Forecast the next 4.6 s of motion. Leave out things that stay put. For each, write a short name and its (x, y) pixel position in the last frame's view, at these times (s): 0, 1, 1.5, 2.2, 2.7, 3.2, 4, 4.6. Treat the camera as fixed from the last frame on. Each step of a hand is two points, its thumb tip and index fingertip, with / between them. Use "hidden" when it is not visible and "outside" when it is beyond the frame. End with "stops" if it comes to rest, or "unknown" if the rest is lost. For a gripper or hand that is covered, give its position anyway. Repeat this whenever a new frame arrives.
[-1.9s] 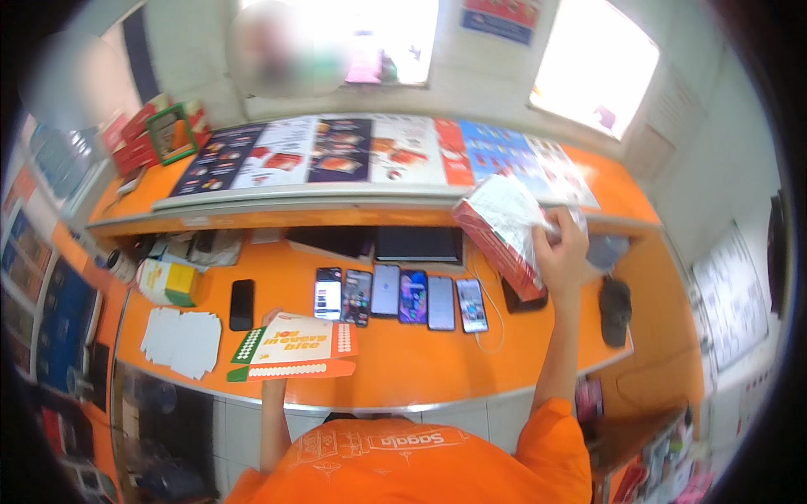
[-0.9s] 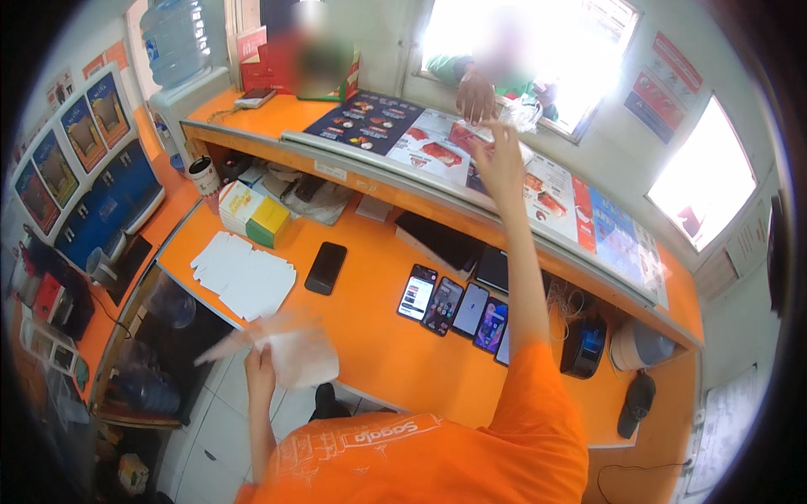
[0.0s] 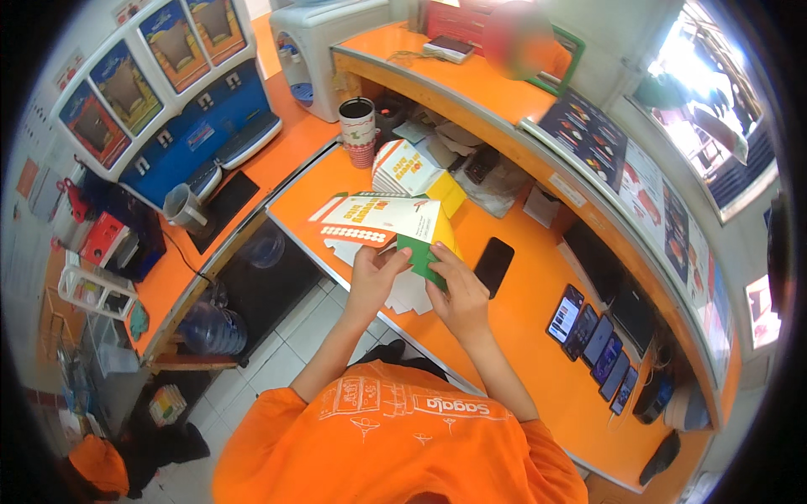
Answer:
printed paper food carton: (393, 227) (318, 262) (332, 185) (362, 144) (350, 146) (351, 124) (329, 150) (325, 190)
left hand: (407, 250)/(401, 233) (367, 256)/(357, 240) (374, 224)/(373, 216) (360, 142)/(368, 125) (357, 151)/(367, 136) (344, 140)/(355, 130) (328, 149)/(337, 137) (330, 177)/(340, 169)
right hand: (430, 277)/(435, 262) (383, 245)/(386, 225) (343, 205)/(344, 180) (377, 152)/(378, 144) (364, 156)/(370, 150) (344, 157)/(349, 135) (379, 181)/(392, 183) (346, 193)/(344, 190)

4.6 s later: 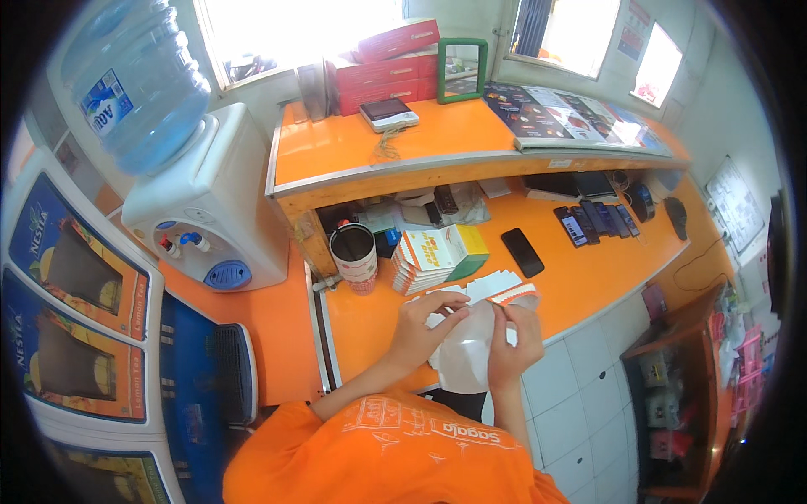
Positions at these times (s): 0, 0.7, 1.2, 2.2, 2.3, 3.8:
printed paper food carton: (479, 328) (475, 306) (481, 308) (496, 312) stops
left hand: (465, 316)/(465, 301) (448, 305)/(446, 294) (450, 305)/(448, 297) (464, 322)/(461, 314) (465, 322)/(462, 314) (478, 330)/(480, 318)
right hand: (499, 310)/(504, 308) (458, 309)/(460, 302) (464, 311)/(463, 305) (476, 321)/(476, 316) (478, 322)/(477, 316) (481, 327)/(481, 313)

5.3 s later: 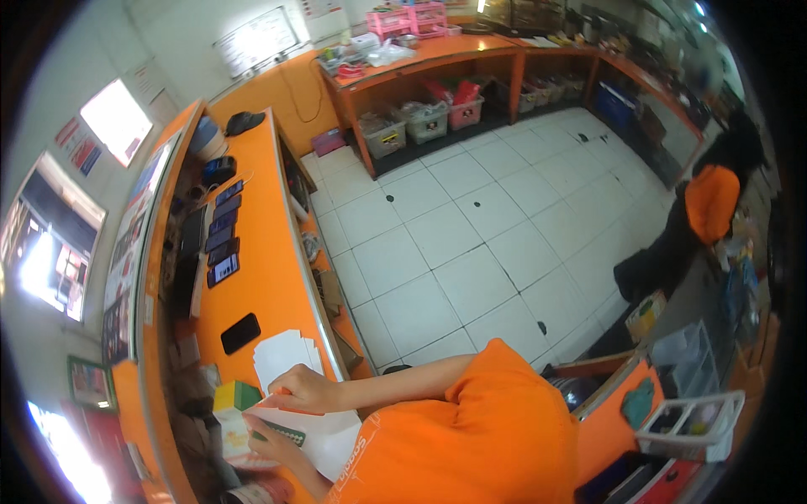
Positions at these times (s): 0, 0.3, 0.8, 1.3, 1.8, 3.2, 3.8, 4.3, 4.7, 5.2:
printed paper food carton: (303, 431) (308, 398) (295, 391) (281, 406) (277, 409) (259, 440) (286, 445) (230, 407) (247, 417) (244, 417)
left hand: (247, 416)/(262, 408) (268, 382)/(266, 381) (261, 386)/(246, 378) (291, 394)/(269, 385) (284, 412)/(243, 400) (237, 451)/(242, 436) (277, 467)/(278, 452) (249, 428)/(241, 424) (274, 409)/(252, 422) (273, 411)/(250, 421)
right hand: (268, 400)/(290, 400) (269, 366)/(290, 368) (267, 344)/(275, 323) (298, 372)/(279, 372) (280, 358)/(279, 360) (333, 413)/(292, 396) (284, 414)/(282, 401) (226, 389)/(218, 367) (254, 407)/(222, 383) (221, 398)/(200, 374)

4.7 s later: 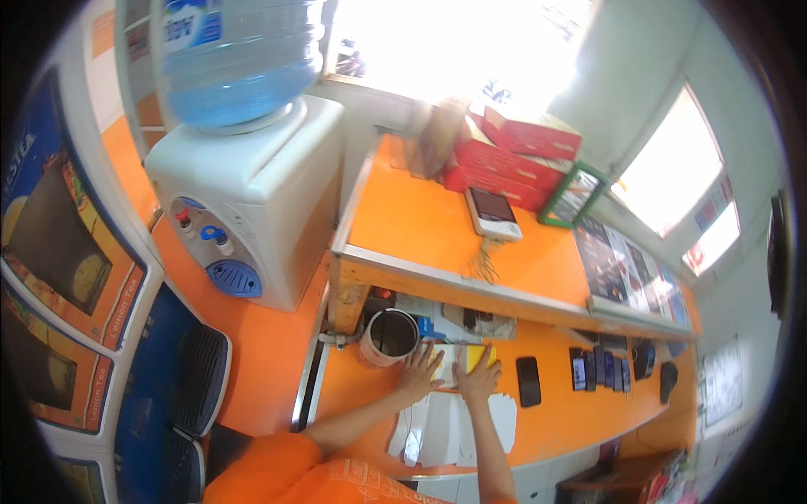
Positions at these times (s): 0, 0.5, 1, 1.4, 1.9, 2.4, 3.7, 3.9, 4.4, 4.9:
left hand: (443, 384)/(442, 351) (443, 383)/(444, 351) (445, 383)/(445, 352) (440, 381)/(437, 354) (461, 388)/(487, 377) (467, 438)/(487, 424) (470, 412)/(493, 410) (468, 415)/(490, 413) (470, 428)/(497, 418) (473, 436)/(502, 420)
right hand: (456, 366)/(493, 345) (486, 347)/(514, 331) (475, 340)/(502, 327) (464, 364)/(483, 348) (456, 497)/(477, 503) (385, 503)/outside outside outside outside outside

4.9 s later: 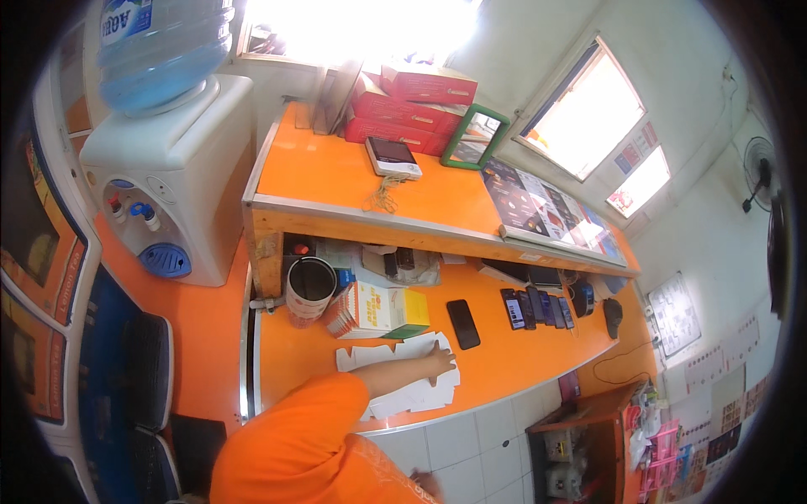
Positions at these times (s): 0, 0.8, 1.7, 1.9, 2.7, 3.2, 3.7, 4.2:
printed paper food carton: (401, 378) (401, 378) (401, 378) (394, 375) (464, 392) (451, 427) (437, 412) (442, 406)
left hand: (428, 388)/(452, 368) (432, 391)/(450, 359) (385, 403)/(396, 386) (393, 403)/(408, 366) (434, 406)/(459, 403) (441, 405)/(442, 388) (439, 409)/(439, 397) (430, 416)/(443, 398)
right hand: (416, 469)/(412, 474) (609, 475)/(323, 496) (432, 365)/(457, 351) (447, 357)/(452, 350) (465, 413)/(473, 401) (458, 416)/(462, 416) (446, 411)/(453, 401) (447, 408)/(450, 400)

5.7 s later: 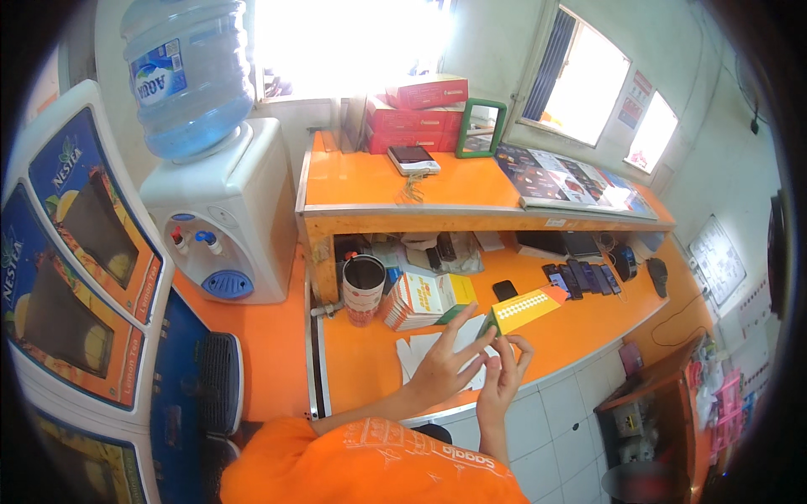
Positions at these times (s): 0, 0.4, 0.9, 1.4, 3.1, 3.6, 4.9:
printed paper food carton: (507, 325) (459, 368) (471, 340) (471, 341) (482, 337) (535, 371) (538, 378)
left hand: (483, 355)/(493, 329) (433, 313)/(437, 297) (466, 339)/(457, 306) (472, 346)/(469, 321) (460, 331)/(457, 318) (475, 379)/(491, 357) (492, 363)/(496, 358)
right hand: (487, 355)/(491, 337) (512, 355)/(525, 345) (502, 363)/(500, 348) (487, 361)/(492, 355) (523, 370)/(509, 357) (504, 370)/(514, 361) (501, 367)/(512, 359)

